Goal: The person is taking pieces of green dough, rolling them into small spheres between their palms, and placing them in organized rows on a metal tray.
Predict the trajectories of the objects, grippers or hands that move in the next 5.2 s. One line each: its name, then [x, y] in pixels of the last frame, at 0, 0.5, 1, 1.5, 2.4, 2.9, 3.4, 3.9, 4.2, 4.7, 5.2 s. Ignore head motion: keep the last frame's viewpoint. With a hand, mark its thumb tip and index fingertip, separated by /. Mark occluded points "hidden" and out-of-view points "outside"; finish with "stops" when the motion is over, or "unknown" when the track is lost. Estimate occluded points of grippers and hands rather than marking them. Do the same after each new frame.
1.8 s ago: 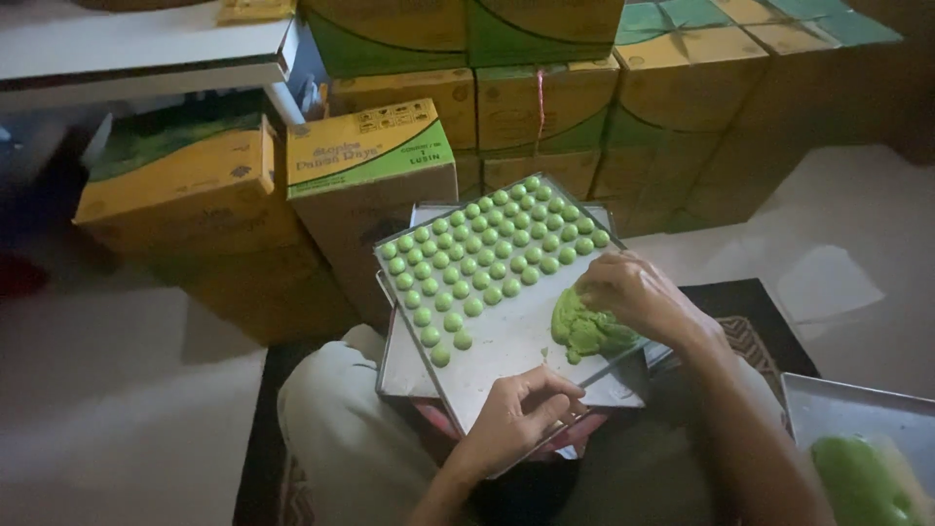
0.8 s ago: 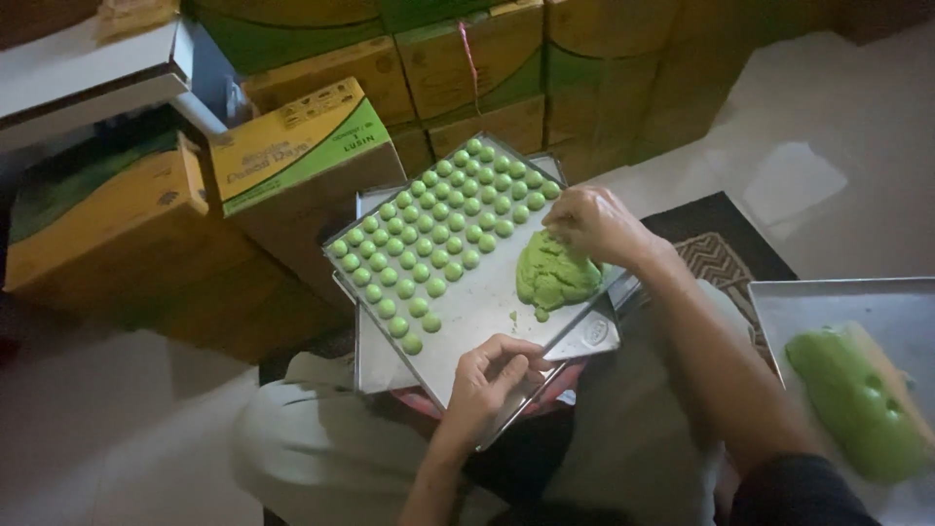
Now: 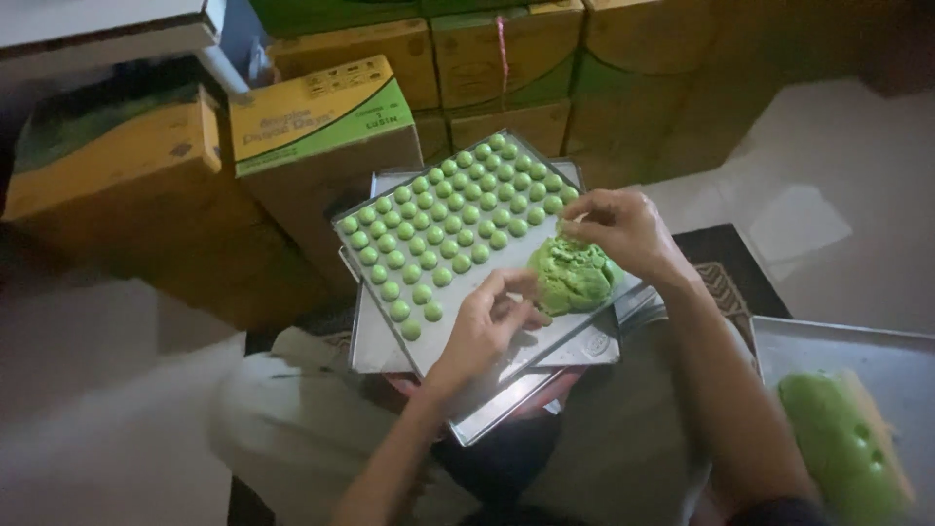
small green dough ball: hidden hidden [547, 252] [527, 257] [529, 269] [520, 264] [504, 259] [504, 258] [504, 257] [504, 257] hidden
left hand: [530, 305]/[540, 282] [545, 286]/[557, 268] [536, 264]/[531, 235] [516, 259]/[526, 238] [529, 265]/[538, 263] [510, 256]/[523, 242] [492, 253]/[501, 248] [510, 258]/[525, 258] [499, 254]/[527, 260] [468, 240]/[522, 239] [430, 229]/[496, 223]
right hand: [570, 234]/[567, 217] [578, 247]/[577, 236] [552, 260]/[550, 237] [536, 266]/[530, 239] [526, 277]/[522, 260] [546, 236]/[546, 227] [541, 258]/[539, 237] [513, 268]/[505, 255] [509, 273]/[507, 259] [506, 278]/[495, 250] [480, 308]/[463, 252]

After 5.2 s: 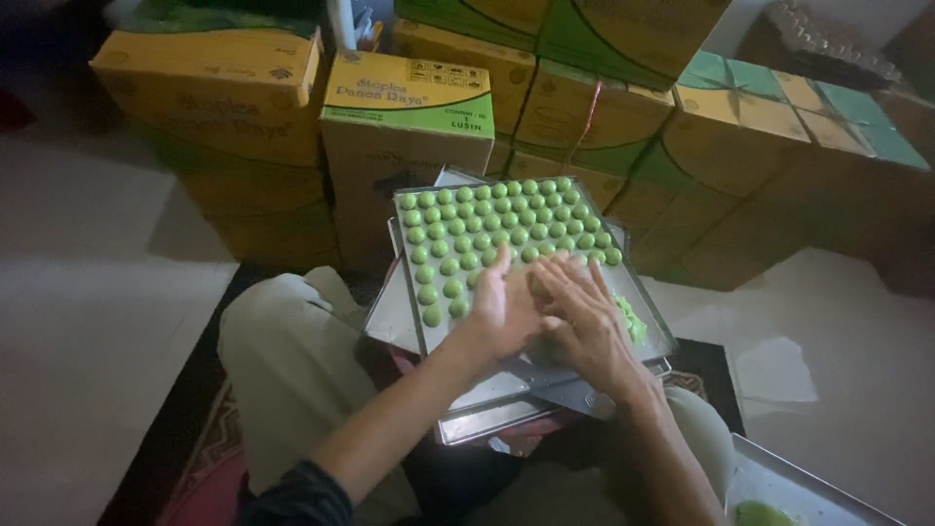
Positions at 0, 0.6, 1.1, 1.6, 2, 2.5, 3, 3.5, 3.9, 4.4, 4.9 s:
small green dough ball: hidden hidden hidden hidden hidden [560, 302] [561, 305] [555, 306] [551, 307] [524, 308] hidden
left hand: [499, 235]/[563, 252] [494, 240]/[560, 247] [483, 229]/[545, 236] [496, 237]/[550, 247] [497, 236]/[554, 246] [551, 278]/[575, 295] [565, 296]/[571, 295] [562, 296]/[571, 287] [556, 291]/[566, 291] [506, 240]/[557, 246] [490, 235]/[548, 243]
right hand: [537, 317]/[534, 264] [519, 339]/[508, 286] [547, 326]/[520, 299] [546, 322]/[510, 298] [546, 313]/[525, 286] [538, 318]/[558, 282] [543, 320]/[551, 290] [531, 327]/[543, 275] [534, 321]/[542, 290] [520, 332]/[520, 287] [526, 340]/[502, 298]

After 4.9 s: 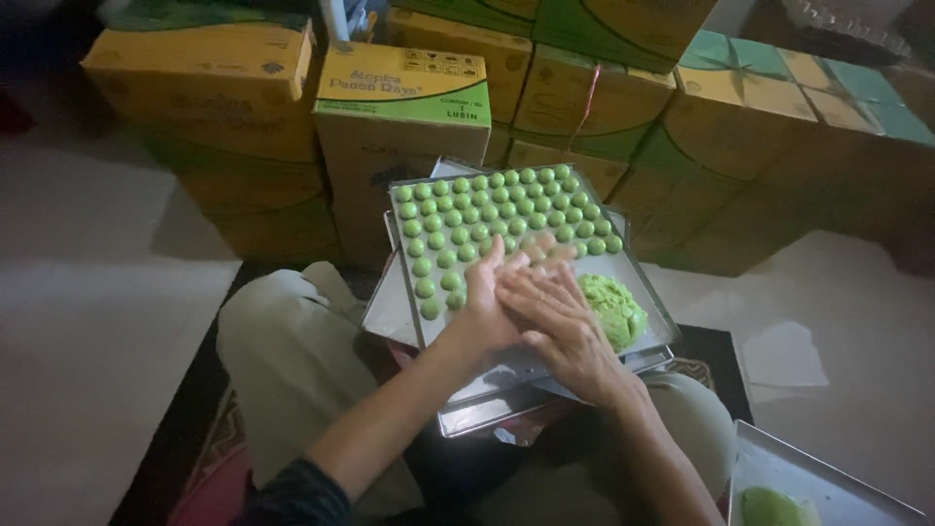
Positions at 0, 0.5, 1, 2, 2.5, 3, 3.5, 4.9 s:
small green dough ball: hidden hidden hidden [558, 294] [553, 295] [566, 279] [491, 294] [471, 292]
left hand: [487, 226]/[547, 233] [479, 231]/[535, 236] [486, 234]/[539, 239] [539, 275]/[573, 288] [547, 279]/[577, 302] [535, 304]/[552, 320] [522, 377]/[511, 398] [519, 379]/[504, 403]
right hand: [524, 331]/[499, 289] [527, 321]/[510, 296] [537, 310]/[515, 291] [537, 306]/[553, 280] [533, 312]/[551, 272] [554, 289]/[568, 265] [492, 307]/[484, 288] [474, 303]/[471, 288]

